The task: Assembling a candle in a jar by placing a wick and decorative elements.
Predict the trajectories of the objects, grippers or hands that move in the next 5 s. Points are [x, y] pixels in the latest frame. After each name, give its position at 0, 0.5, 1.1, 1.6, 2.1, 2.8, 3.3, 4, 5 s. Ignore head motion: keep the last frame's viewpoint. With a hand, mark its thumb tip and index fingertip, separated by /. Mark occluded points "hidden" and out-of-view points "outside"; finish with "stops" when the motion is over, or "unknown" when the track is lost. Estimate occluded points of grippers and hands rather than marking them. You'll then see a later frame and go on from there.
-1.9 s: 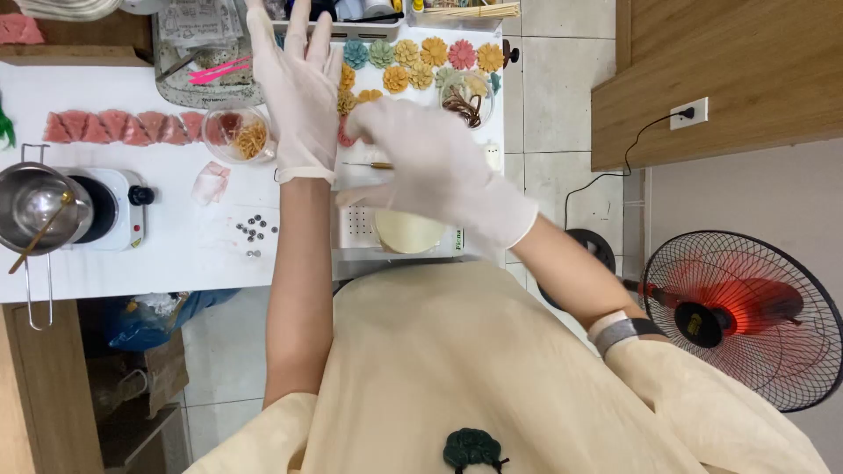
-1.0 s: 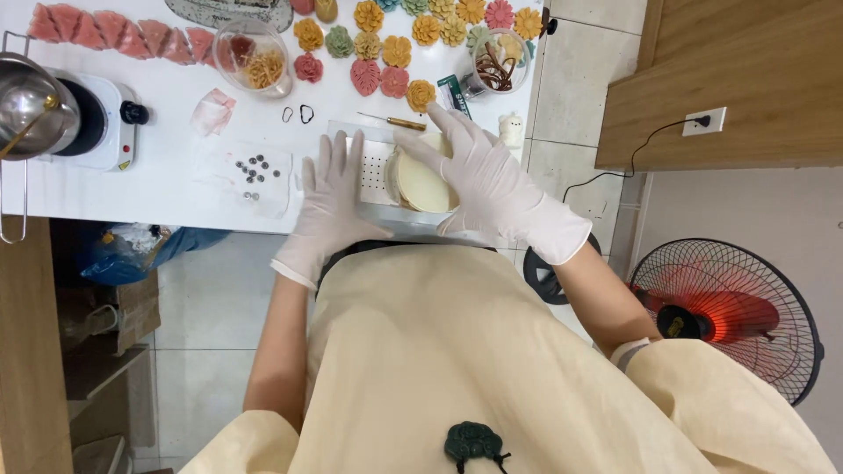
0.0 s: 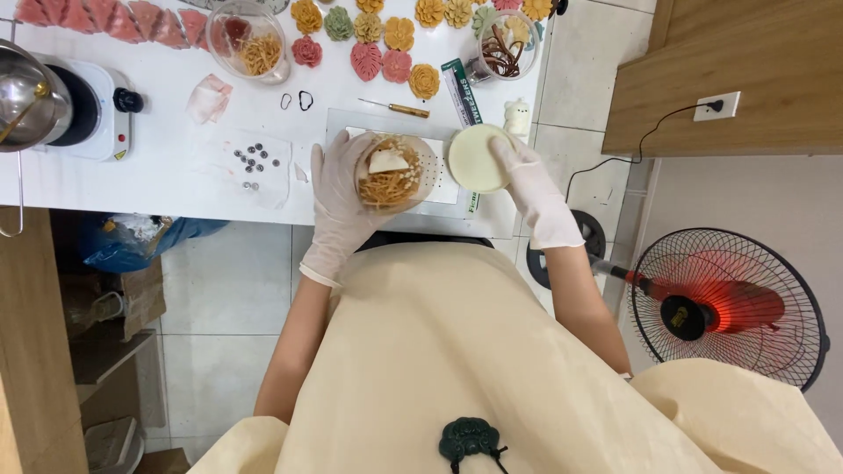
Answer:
round cream wax disc: [479, 158] [456, 174] [441, 169] [439, 167] [434, 165] [457, 132] stops
clear plastic cup: [394, 171] [399, 176] [380, 176] [376, 182] [373, 177] [366, 171] [361, 167] [279, 126] [284, 108]
bunch of orange dried shreds: [386, 188] [391, 191] [377, 188] [378, 187] [381, 189] [374, 191] [370, 181] [360, 153] [369, 170]
left hand: [411, 200]/[372, 140] [419, 200]/[359, 131] [409, 196]/[338, 130] [407, 201]/[345, 147] [403, 203]/[351, 154] [404, 203]/[327, 151] [396, 187]/[338, 136] [364, 166]/[317, 96] [348, 166]/[351, 95]
right hand: [501, 139]/[489, 130] [452, 158]/[458, 129] [451, 150]/[452, 117] [453, 154]/[455, 121] [453, 147]/[456, 117] [391, 133]/[371, 124] [391, 125]/[373, 126] [393, 124]/[368, 124] [423, 193]/[375, 128]

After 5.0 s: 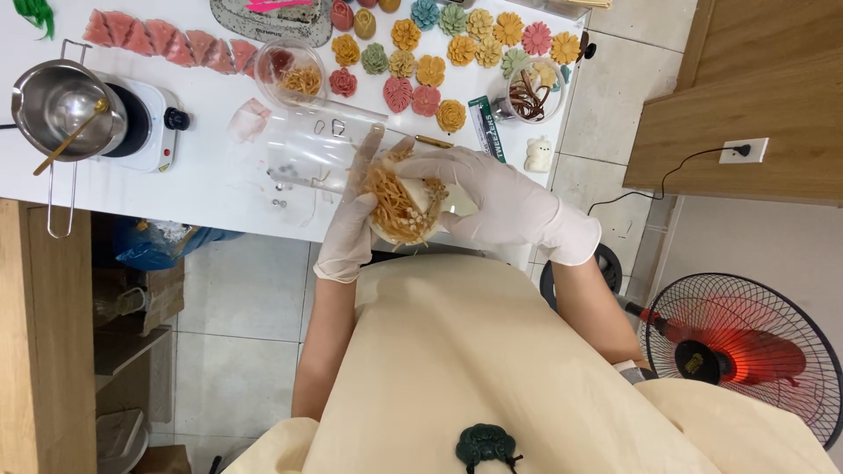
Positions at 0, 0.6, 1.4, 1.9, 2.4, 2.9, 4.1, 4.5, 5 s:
clear plastic cup: [320, 147] [347, 132] [329, 130] [350, 139] [336, 147] [329, 149] [222, 235] [186, 195] [82, 126]
stack of cream wax pieces: [408, 204] [422, 206] [422, 197] [418, 201] [412, 199] [398, 203] [315, 267] [269, 218] [183, 171]
bunch of orange dried shreds: [391, 200] [408, 206] [407, 189] [403, 192] [395, 191] [395, 183] [306, 249] [169, 147] outside
left hand: [373, 196]/[378, 128] [401, 191]/[405, 127] [380, 163]/[397, 113] [387, 166]/[412, 134] [383, 168]/[398, 134] [377, 167]/[386, 122] [258, 234]/[299, 187] [204, 187]/[259, 156] [120, 131]/[169, 102]
right hand: [440, 225]/[399, 164] [448, 222]/[416, 168] [455, 215]/[430, 165] [440, 223]/[425, 163] [428, 215]/[411, 150] [418, 193]/[405, 144] [317, 237]/[292, 226] [211, 136]/[172, 110] outside

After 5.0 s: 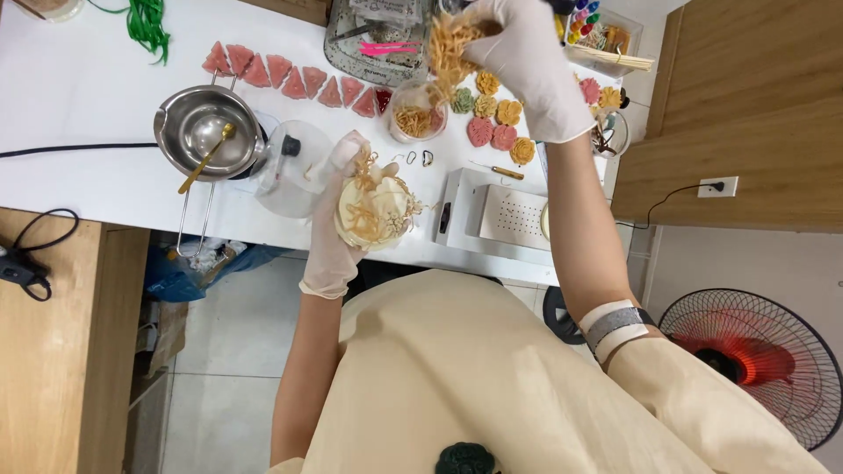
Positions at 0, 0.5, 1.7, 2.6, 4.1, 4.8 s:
clear plastic cup: [296, 169] [229, 220] [252, 249] [237, 240] [299, 204] [273, 227]
stack of cream wax pieces: [374, 211] [319, 254] [333, 262] [328, 271] [375, 251] [359, 266]
bunch of orange dried shreds: [450, 50] [408, 126] stops
left hand: [333, 175]/[367, 151] [262, 228]/[298, 191] [268, 240]/[305, 199] [266, 251]/[299, 209] [325, 221]/[359, 186] [303, 241]/[335, 202]
right hand: [468, 47]/[464, 21] [418, 115]/[410, 111] [422, 128]/[422, 119] [421, 197]/[418, 187] [496, 216]/[499, 192] [448, 130]/[449, 127]

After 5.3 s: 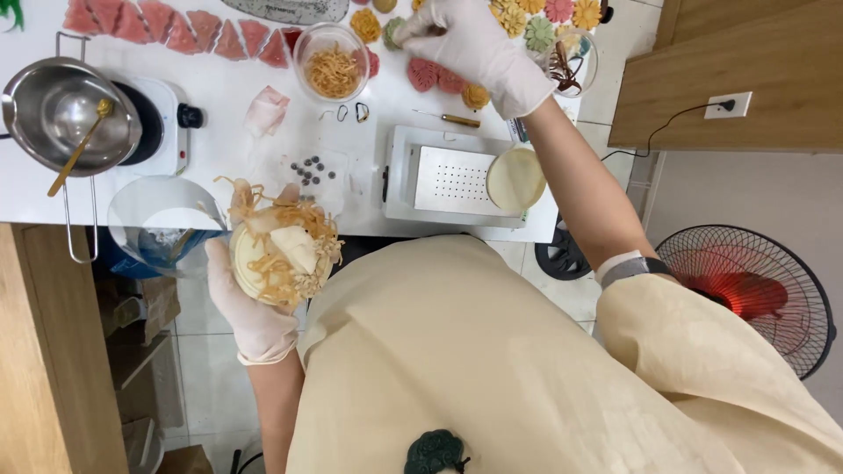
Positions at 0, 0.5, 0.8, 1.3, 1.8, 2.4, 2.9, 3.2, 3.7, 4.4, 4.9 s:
clear plastic cup: [166, 224] [198, 206] [183, 227] [156, 271] [142, 293] [133, 290] [133, 289] [129, 319] [131, 305] [206, 141] [229, 95]
stack of cream wax pieces: [281, 257] [307, 249] [300, 264] [273, 288] [257, 300] [249, 299] [250, 299] [245, 316] [240, 305] [311, 190] [336, 154]
left hand: [206, 239]/[244, 184] [234, 227]/[273, 174] [226, 246]/[262, 192] [194, 281]/[228, 222] [182, 296]/[213, 240] [170, 295]/[202, 236] [172, 295]/[202, 235] [163, 316]/[192, 252] [158, 308]/[189, 244] [245, 159]/[286, 120] [288, 116]/[323, 82]
right hand: [407, 54]/[401, 44] [446, 145]/[446, 136] [400, 96]/[401, 91] [385, 47]/[383, 38] [369, 110]/[376, 89] [376, 59]/[381, 52] [333, 115]/[331, 104] [328, 120]/[324, 112] [319, 128]/[320, 124] [303, 128]/[283, 103] [322, 114]/[324, 96]

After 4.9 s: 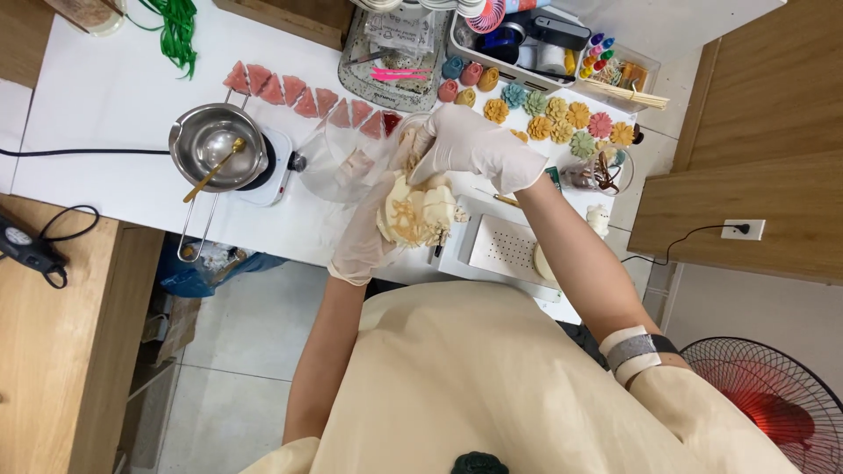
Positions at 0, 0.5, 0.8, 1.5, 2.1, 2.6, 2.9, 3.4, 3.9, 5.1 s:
clear plastic cup: [345, 155] [307, 108] [304, 101] [271, 117] [281, 170] [306, 201] [329, 205] [362, 233] [360, 233] [376, 227]
stack of cream wax pieces: [415, 211] [366, 163] [367, 144] [343, 149] [357, 213] [373, 240] [395, 262] [429, 294] [435, 300] [323, 288]
left hand: [388, 177]/[414, 155] [326, 121]/[365, 98] [326, 104]/[358, 82] [289, 112]/[326, 81] [298, 180]/[344, 140] [313, 207]/[361, 165] [345, 225]/[400, 187] [411, 270]/[446, 238] [422, 270]/[458, 260] [266, 267]/[304, 220]
right hand: [415, 179]/[416, 165] [422, 146]/[397, 113] [414, 166]/[392, 117] [444, 125]/[443, 119] [426, 145]/[421, 141] [443, 149]/[429, 128] [422, 157]/[414, 141] [389, 226]/[373, 219] [415, 224]/[415, 217] [409, 234]/[408, 218]

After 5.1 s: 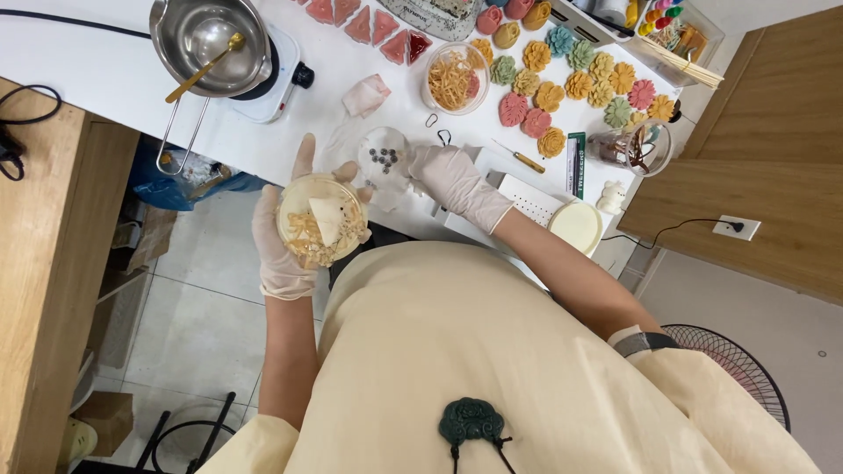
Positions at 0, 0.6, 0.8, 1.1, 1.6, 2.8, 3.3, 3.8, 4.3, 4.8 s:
clear plastic cup: [383, 165] [375, 113] [347, 76] [331, 72] [325, 63] [325, 63] [325, 63] [325, 63] [325, 63] hidden
stack of cream wax pieces: [321, 219] [293, 228] [290, 235] [289, 242] [296, 239] [377, 122] [408, 63] [407, 55] [389, 58] [363, 64]
left hand: [261, 183]/[309, 139] [229, 202]/[269, 150] [222, 214]/[261, 159] [221, 223]/[259, 170] [229, 217]/[267, 162] [326, 77]/[367, 44] [360, 29]/outside [361, 21]/outside [344, 17]/outside [297, 19]/outside
right hand: [417, 179]/[418, 161] [412, 113]/[412, 102] [369, 87]/[366, 77] [388, 101]/[376, 75] [412, 172]/[414, 165] [472, 79]/[478, 59] [401, 122]/[411, 63] [392, 98]/[410, 76] [437, 130]/[433, 116] [478, 68]/[468, 70]

